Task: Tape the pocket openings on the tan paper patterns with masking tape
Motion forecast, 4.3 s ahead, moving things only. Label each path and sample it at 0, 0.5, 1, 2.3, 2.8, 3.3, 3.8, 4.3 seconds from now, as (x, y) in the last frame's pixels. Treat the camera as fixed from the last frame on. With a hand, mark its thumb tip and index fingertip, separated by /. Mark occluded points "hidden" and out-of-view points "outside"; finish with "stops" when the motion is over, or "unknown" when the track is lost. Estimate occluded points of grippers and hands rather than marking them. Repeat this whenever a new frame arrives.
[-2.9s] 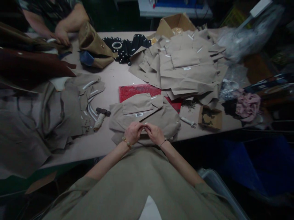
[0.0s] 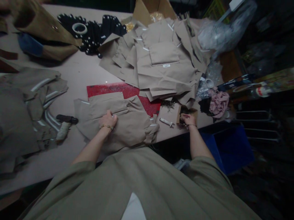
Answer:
white masking tape roll: (155, 127) (127, 132) (125, 110) (123, 105) (123, 104) (121, 105) (118, 127) (116, 136)
tan panel with pocket: (116, 121) (112, 124) (113, 123) (115, 121) (116, 121) (115, 121) (160, 40) (160, 40)
left hand: (115, 115)/(111, 115) (124, 133)/(125, 132) (108, 118)/(109, 116) (110, 116)/(111, 115) (110, 116)/(111, 115) (111, 117)/(106, 113) (114, 130)/(115, 131) (112, 131)/(114, 132)
right hand: (182, 117)/(183, 117) (121, 130)/(125, 129) (116, 115)/(115, 112) (114, 114)/(114, 113) (112, 115)/(114, 113) (112, 115)/(113, 113) (116, 131)/(116, 120) (113, 129)/(114, 131)

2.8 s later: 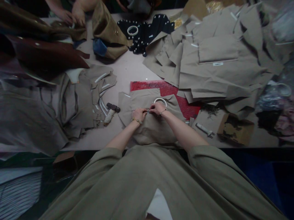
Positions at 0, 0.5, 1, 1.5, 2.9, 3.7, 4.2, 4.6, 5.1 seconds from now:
white masking tape roll: (160, 103) (159, 104) (155, 125) (154, 133) hidden hidden (247, 142) (256, 135) (194, 119)
tan panel with pocket: (150, 118) (148, 117) (220, 35) stops
tan panel with pocket: hidden hidden hidden hidden (155, 127) (150, 118) (147, 117) (147, 119) (146, 121)
left hand: (146, 112)/(147, 111) (147, 113)/(144, 109) (152, 127)/(153, 127) (152, 127)/(152, 128) (151, 127)/(151, 121) (136, 97)/(135, 93) (151, 111)/(148, 110) (150, 114)/(148, 111) (153, 130)/(154, 128)
right hand: (149, 111)/(150, 110) (149, 112)/(150, 110) (154, 127)/(155, 117) (153, 125)/(152, 127) unknown

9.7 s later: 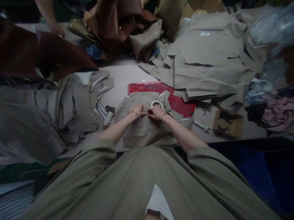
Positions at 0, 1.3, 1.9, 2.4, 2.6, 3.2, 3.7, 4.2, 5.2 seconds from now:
white masking tape roll: (157, 106) (171, 113) (178, 103) (201, 113) (210, 118) (239, 131) (239, 129) (239, 126) (163, 109)
tan panel with pocket: (145, 119) (145, 119) (144, 119) (213, 34) stops
tan panel with pocket: hidden hidden hidden (157, 127) (155, 127) (157, 126) (156, 119) (155, 121) (153, 120)
left hand: (145, 115)/(143, 110) (145, 117)/(146, 116) (147, 115)/(141, 115) (135, 118)/(135, 117) (155, 126)/(158, 120) (158, 124)/(158, 124) (155, 115)/(150, 114) (158, 117)/(152, 115) (151, 119)/(152, 117)
right hand: (149, 116)/(149, 113) (167, 111)/(167, 109) (167, 104)/(167, 103) (266, 42)/(262, 50) (216, 120)/(219, 116) (221, 128)/(223, 125) (218, 127)/(219, 126) (227, 123)/(228, 123) (155, 116)/(154, 116)

